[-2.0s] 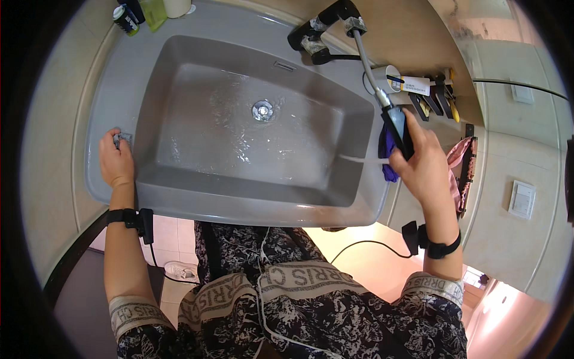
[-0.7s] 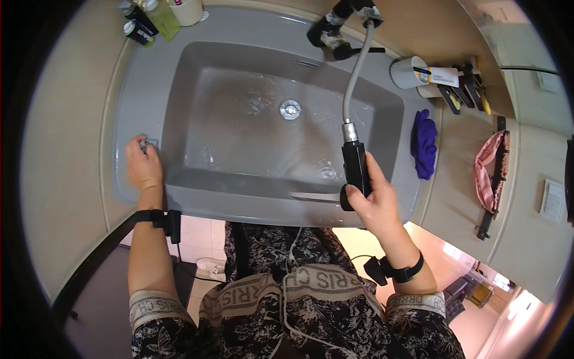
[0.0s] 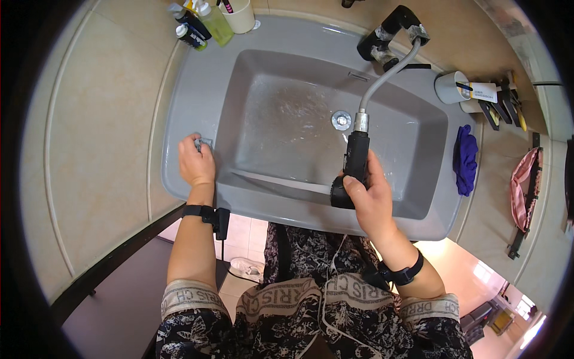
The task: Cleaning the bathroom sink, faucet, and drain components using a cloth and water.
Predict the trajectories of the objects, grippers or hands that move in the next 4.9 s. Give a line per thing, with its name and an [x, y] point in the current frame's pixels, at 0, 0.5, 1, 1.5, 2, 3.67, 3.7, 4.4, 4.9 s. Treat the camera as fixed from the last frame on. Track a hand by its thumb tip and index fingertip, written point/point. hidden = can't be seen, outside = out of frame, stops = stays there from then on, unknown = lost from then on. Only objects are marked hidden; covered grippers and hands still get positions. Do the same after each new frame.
black pull-out faucet spray head: [353, 169] [398, 176] [402, 140] [441, 86] [435, 74] stops
small gray cleaning cloth: [203, 144] [206, 144] [206, 145] [204, 146] [203, 144] [199, 145] [199, 145] [264, 173] [250, 170]
left hand: [202, 144]/[197, 137] [204, 146]/[199, 137] [203, 146]/[198, 138] [202, 147]/[198, 139] [201, 146]/[197, 137] [195, 146]/[192, 139] [195, 147]/[192, 139] [261, 163]/[260, 154] [245, 176]/[248, 169]
right hand: [345, 179]/[355, 150] [386, 186]/[410, 158] [393, 146]/[425, 117] [434, 87]/[441, 63] [430, 48]/[429, 54] [396, 201]/[395, 195] [396, 201]/[395, 194] [392, 197]/[390, 188] [388, 202]/[385, 195]

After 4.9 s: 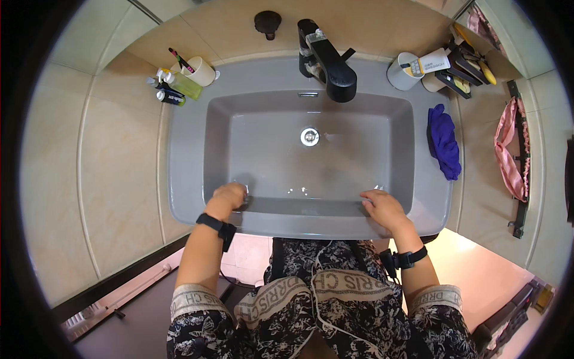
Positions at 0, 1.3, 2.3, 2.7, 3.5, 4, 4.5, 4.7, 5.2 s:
small gray cleaning cloth: [243, 195] [324, 197] [388, 168] [327, 149] [386, 128] [299, 122] [263, 156] [291, 139] [327, 137]
left hand: [239, 200]/[242, 194] [314, 204]/[329, 198] [232, 167]/[224, 140] [210, 170]/[196, 146] stops
right hand: [365, 202]/[364, 196] [367, 209]/[366, 207] [395, 172]/[392, 164] [325, 158]/[323, 149] [380, 135]/[382, 125] [304, 126]/[297, 114] [268, 168]/[266, 170] [302, 156]/[293, 156] [324, 145]/[326, 135]

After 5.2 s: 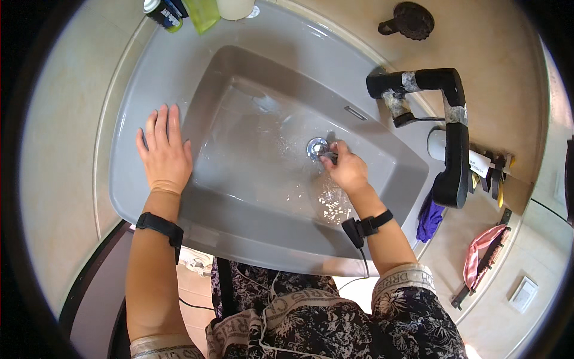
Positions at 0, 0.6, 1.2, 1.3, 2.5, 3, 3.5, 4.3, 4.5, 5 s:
small gray cleaning cloth: [333, 154] [354, 160] [301, 197] [288, 199] [240, 99] [349, 138] [345, 143] [371, 173] [348, 163] [357, 217]
chrome drain stopper: [322, 151] [340, 155] [376, 160] [376, 160] [376, 160] [334, 164] [281, 142] stops
right hand: [327, 162]/[332, 151] [349, 165]/[357, 154] [309, 204]/[304, 195] [291, 209]/[283, 202] [247, 119]/[235, 102] [356, 147]/[355, 135] [348, 153]/[343, 142] [362, 182]/[367, 168] [347, 171]/[355, 158] [356, 233]/[366, 212]

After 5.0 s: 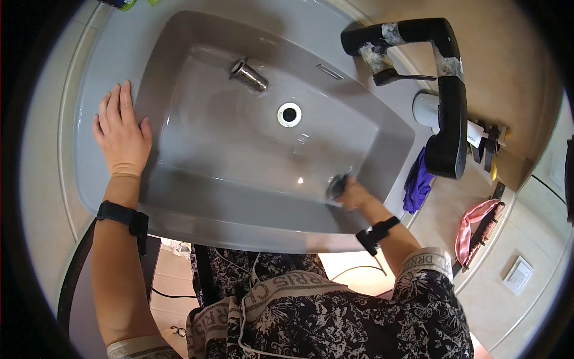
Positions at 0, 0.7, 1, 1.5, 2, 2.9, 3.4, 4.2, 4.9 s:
small gray cleaning cloth: [337, 188] [314, 200] [248, 157] [256, 181] [353, 132] [304, 132] [289, 116] [289, 132] [307, 126]
right hand: [336, 204]/[347, 181] [323, 204]/[320, 195] [254, 168]/[259, 157] [263, 183]/[258, 174] [354, 137]/[362, 124] [298, 156]/[300, 139] [276, 140]/[279, 115] [290, 150]/[292, 135] [302, 143]/[297, 124]

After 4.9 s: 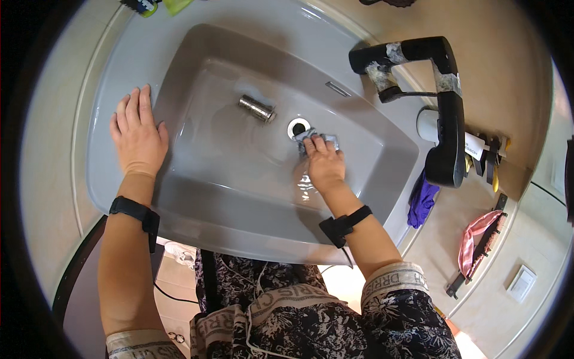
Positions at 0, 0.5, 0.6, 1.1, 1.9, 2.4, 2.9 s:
small gray cleaning cloth: [317, 142] [313, 126] [306, 122] [303, 118] [283, 161] [291, 126] [318, 130]
right hand: [312, 158]/[307, 140] [310, 139]/[305, 119] [303, 139]/[297, 118] [312, 128]/[299, 120] [293, 168]/[296, 147] [291, 140]/[289, 122] [313, 153]/[314, 124]

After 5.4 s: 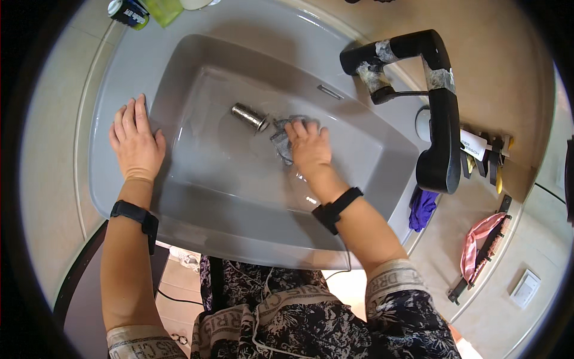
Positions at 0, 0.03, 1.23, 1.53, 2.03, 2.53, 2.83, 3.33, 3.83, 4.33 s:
black pull-out faucet spray head: [443, 141] [443, 141] [443, 141] [443, 141] [443, 141] [443, 141] [443, 141] [437, 141] [364, 190] [368, 195]
small gray cleaning cloth: [291, 137] [291, 137] [308, 156] [300, 154] [326, 167] stops
black faucet lever: [412, 92] [412, 92] [412, 92] [412, 92] [412, 92] [412, 92] [405, 100] [435, 114] stops
right hand: [299, 145]/[289, 123] [301, 143]/[290, 121] [306, 173]/[304, 148] [305, 174]/[300, 150] [338, 170]/[340, 149] [426, 92]/[423, 78] [422, 116]/[423, 94] [434, 142]/[440, 116] [341, 200]/[361, 186] [349, 207]/[371, 197]

